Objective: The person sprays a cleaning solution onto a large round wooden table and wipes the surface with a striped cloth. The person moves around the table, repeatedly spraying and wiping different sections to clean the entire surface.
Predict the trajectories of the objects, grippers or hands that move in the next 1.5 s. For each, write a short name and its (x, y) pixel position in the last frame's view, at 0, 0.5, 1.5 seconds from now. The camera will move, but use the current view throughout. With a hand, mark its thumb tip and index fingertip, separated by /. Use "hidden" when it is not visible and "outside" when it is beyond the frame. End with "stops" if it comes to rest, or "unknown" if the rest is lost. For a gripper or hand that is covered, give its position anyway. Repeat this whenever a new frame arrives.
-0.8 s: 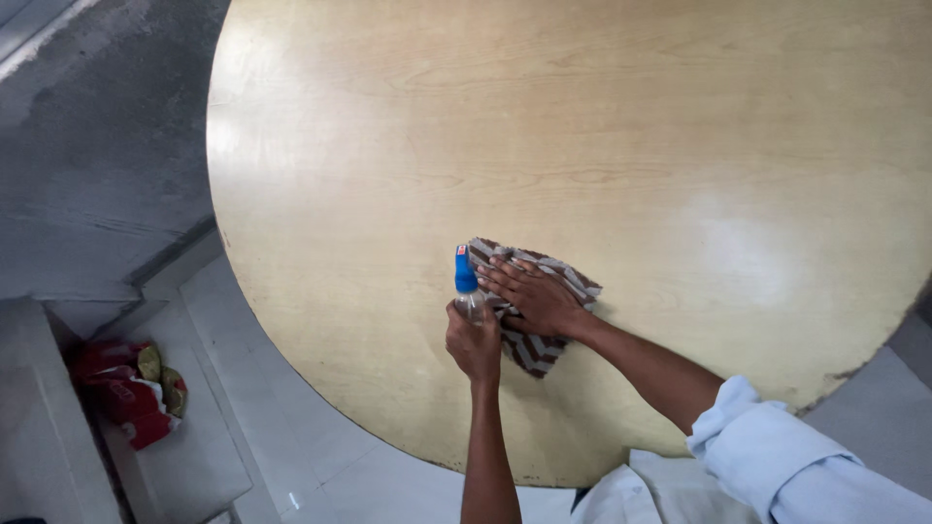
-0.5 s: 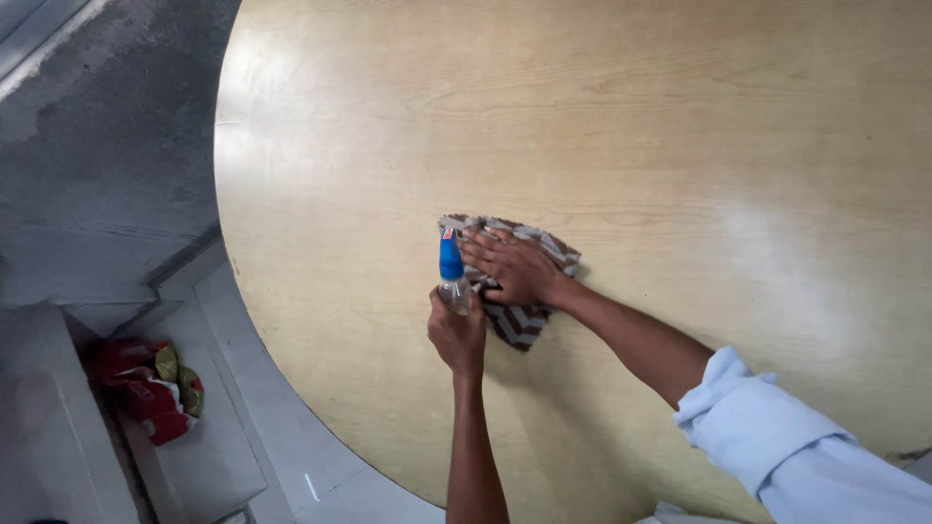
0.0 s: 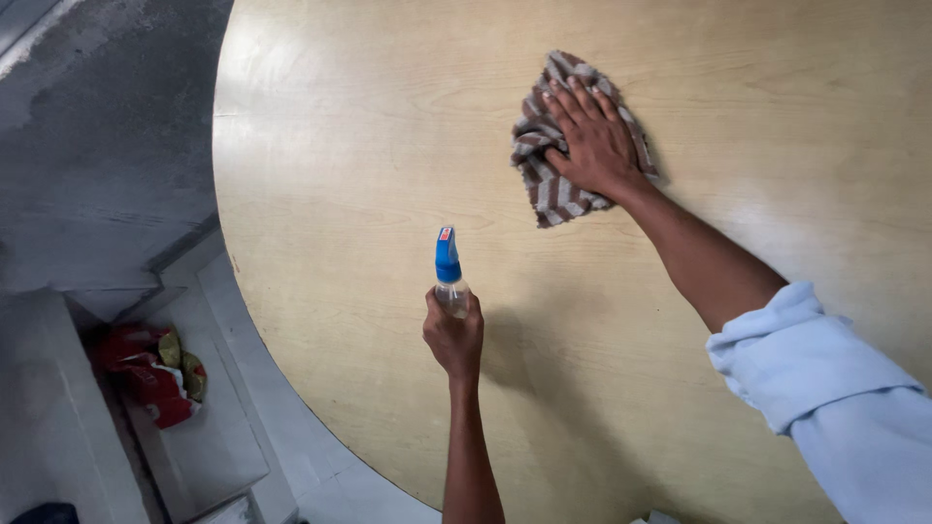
clear spray bottle with blue nozzle: (450, 284) (477, 332) (435, 396)
brown and white striped cloth: (580, 140) (655, 318) (513, 401)
left hand: (468, 292)/(445, 286) (487, 347)/(467, 336) (443, 366)/(431, 335)
right hand: (545, 157)/(549, 96) (621, 313)/(645, 268) (478, 398)/(474, 355)

